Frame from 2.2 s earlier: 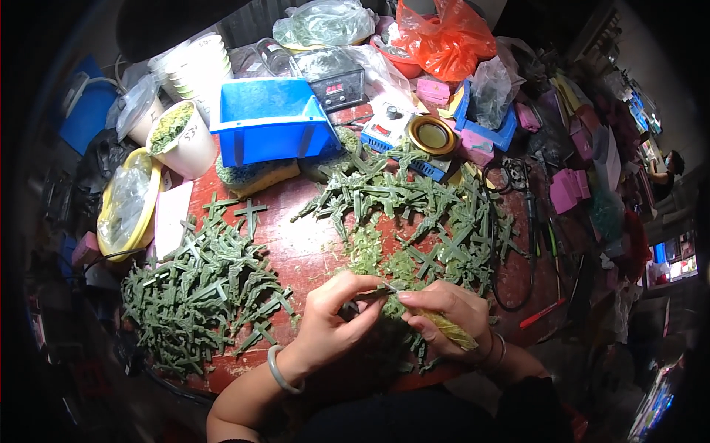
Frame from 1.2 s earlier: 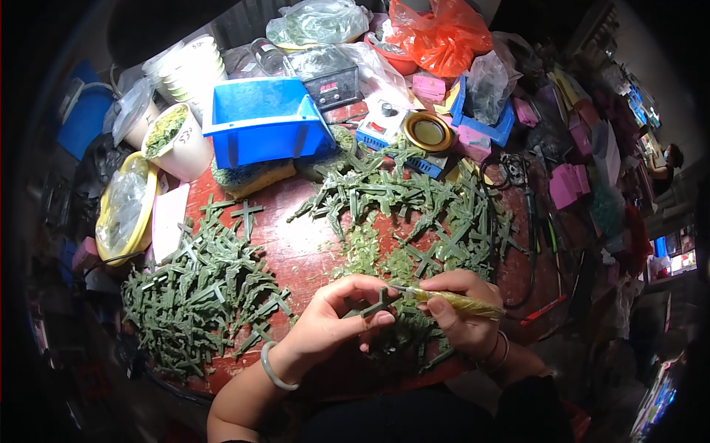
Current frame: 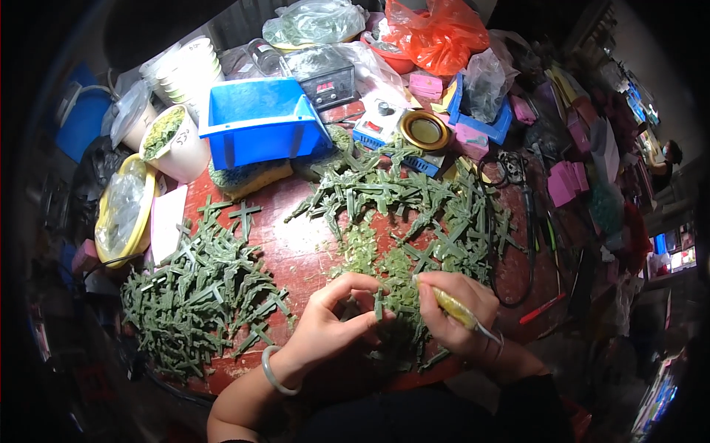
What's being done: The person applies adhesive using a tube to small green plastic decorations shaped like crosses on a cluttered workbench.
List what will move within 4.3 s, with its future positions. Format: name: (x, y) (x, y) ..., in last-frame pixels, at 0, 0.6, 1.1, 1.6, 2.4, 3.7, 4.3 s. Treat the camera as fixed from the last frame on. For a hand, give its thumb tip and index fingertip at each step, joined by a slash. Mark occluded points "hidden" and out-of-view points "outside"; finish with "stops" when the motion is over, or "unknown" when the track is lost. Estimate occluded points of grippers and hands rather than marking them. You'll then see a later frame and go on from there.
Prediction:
yellow-wrapped pen-like tool with metal tip: (453, 307) (446, 310) (439, 323) (444, 318) (447, 327) (448, 305) (441, 312)
right hand: (422, 292)/(425, 279) (412, 320)/(413, 296) (401, 322)/(400, 300) (411, 316)/(408, 298) (416, 327)/(413, 304) (416, 311)/(414, 286) (411, 312)/(409, 291)

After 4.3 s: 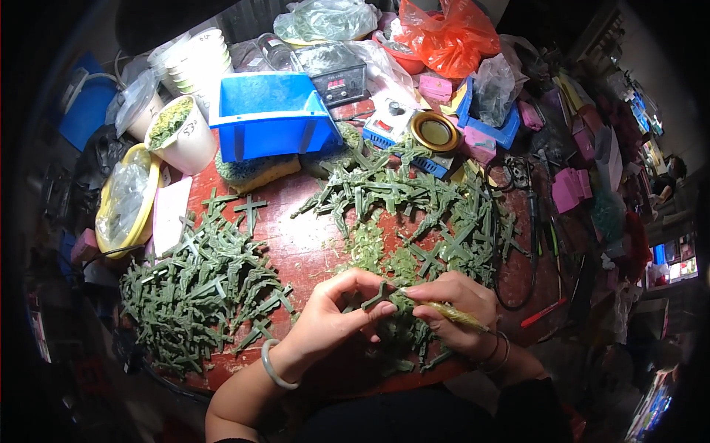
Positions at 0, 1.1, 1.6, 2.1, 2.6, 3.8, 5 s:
yellow-wrapped pen-like tool with metal tip: (447, 312) (448, 312) (434, 347) (436, 339) (439, 355) (438, 321) (438, 333)
left hand: (388, 309)/(387, 290) (389, 310)/(389, 295) (390, 310)/(390, 298) (386, 307)/(385, 294) (388, 309)/(385, 297) (390, 313)/(390, 304) (385, 309)/(396, 286)
right hand: (417, 312)/(416, 290) (413, 320)/(414, 293) (399, 339)/(399, 313) (402, 327)/(399, 308) (401, 346)/(396, 323) (412, 317)/(409, 293) (407, 326)/(404, 304)

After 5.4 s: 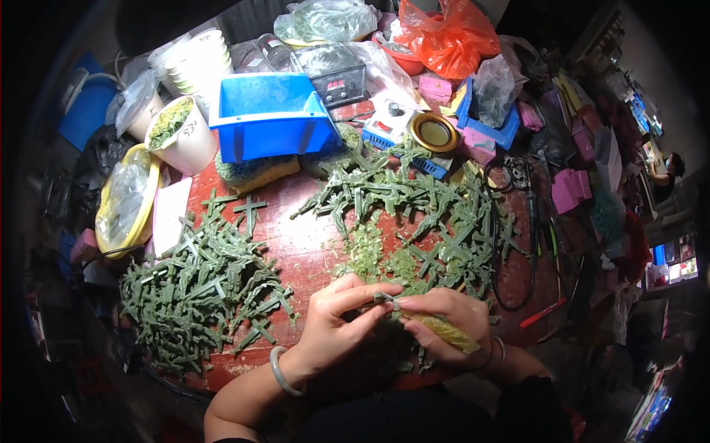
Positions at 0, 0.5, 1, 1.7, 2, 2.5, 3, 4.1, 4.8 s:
yellow-wrapped pen-like tool with metal tip: (438, 326) (427, 323) (432, 323) (455, 310) (458, 303) (449, 315) (455, 305) (470, 315) (455, 310)
green plastic cross: (380, 299) (382, 323) (380, 323) (386, 304) (383, 303) stops
left hand: (383, 308)/(395, 286) (396, 329)/(396, 312) (398, 334)/(398, 318) (379, 317)/(391, 291) (380, 313)/(388, 289) (376, 316)/(389, 290) (381, 317)/(396, 274) (387, 318)/(400, 284) (386, 321)/(401, 288)
right hand: (409, 324)/(406, 299) (398, 317)/(400, 299) (400, 313)/(399, 304) (422, 309)/(427, 290) (425, 303)/(427, 288) (423, 316)/(417, 297) (418, 309)/(417, 290) (423, 316)/(425, 303) (424, 316)/(418, 297)

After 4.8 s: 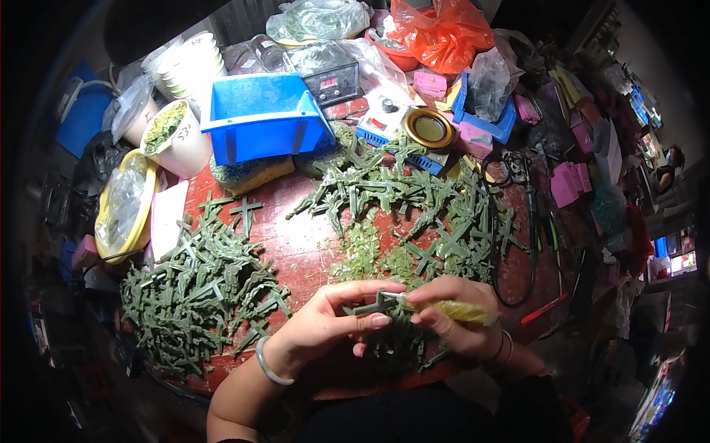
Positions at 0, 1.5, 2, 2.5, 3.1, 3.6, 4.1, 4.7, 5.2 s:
yellow-wrapped pen-like tool with metal tip: (453, 309) (446, 320) (446, 322) (436, 328) (450, 345) (439, 330) (445, 332) (438, 341) (454, 305)
right hand: (422, 315)/(414, 296) (407, 323)/(395, 308) (406, 326)/(398, 309) (402, 326)/(396, 308) (407, 335)/(404, 319) (401, 326)/(397, 306) (412, 321)/(405, 302) (407, 323)/(402, 306) (419, 307)/(415, 286)

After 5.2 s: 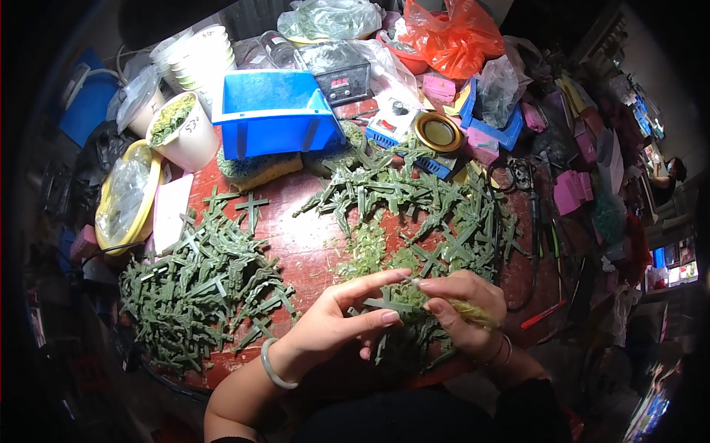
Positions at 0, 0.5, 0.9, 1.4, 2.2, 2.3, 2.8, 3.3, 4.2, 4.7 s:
yellow-wrapped pen-like tool with metal tip: (460, 307) (460, 310) (465, 295) (443, 335) (460, 309) (465, 300) (446, 347) (438, 275) (446, 299) (447, 299)
green plastic cross: (387, 306) (386, 310) (388, 304) (388, 308) (384, 296) (381, 294) (373, 287) (344, 306) (321, 347) (353, 313)
green plastic cross: (430, 259) (430, 259) (430, 259) (430, 259) (430, 259) (430, 259) (430, 259) (430, 261) (406, 295) (399, 310)
left hand: (392, 316)/(403, 275) (381, 312)/(404, 276) (389, 314)/(403, 275) (384, 316)/(394, 272) (373, 280)/(395, 281) (369, 279)/(391, 280) (360, 267)/(377, 276) (355, 271)/(359, 267) (384, 303)/(384, 296) (395, 323)/(404, 290)
right hand: (426, 309)/(423, 287) (425, 319)/(418, 300) (428, 304)/(425, 284) (410, 332)/(403, 310) (425, 308)/(421, 295) (428, 298)/(425, 284) (409, 358)/(399, 345) (426, 270)/(429, 256) (412, 314)/(421, 282) (414, 304)/(409, 291)

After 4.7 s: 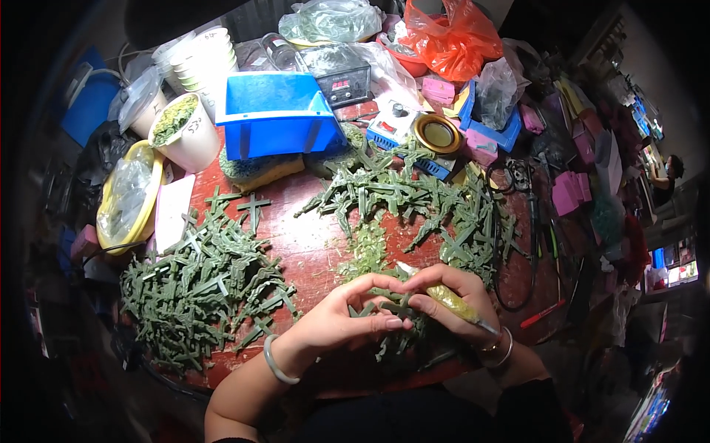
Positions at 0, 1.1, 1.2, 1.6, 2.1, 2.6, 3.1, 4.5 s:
yellow-wrapped pen-like tool with metal tip: (446, 298) (451, 314) (451, 313) (451, 311) (460, 292) (459, 305) (458, 307) (465, 272)
green plastic cross: (399, 309) (389, 300) (389, 300) (389, 297) (387, 295) (389, 302) (392, 294) (411, 309)
left hand: (395, 321)/(404, 289) (388, 313)/(392, 279) (388, 313)/(393, 280) (388, 313)/(393, 277) (392, 306)/(402, 273) (386, 307)/(404, 275) (393, 303)/(391, 287) (401, 324)/(412, 279)
right hand: (413, 303)/(409, 290) (418, 311)/(414, 286) (418, 311)/(413, 287) (418, 304)/(414, 284) (431, 289)/(432, 270) (422, 304)/(422, 286) (425, 304)/(427, 284) (441, 287)/(430, 281)

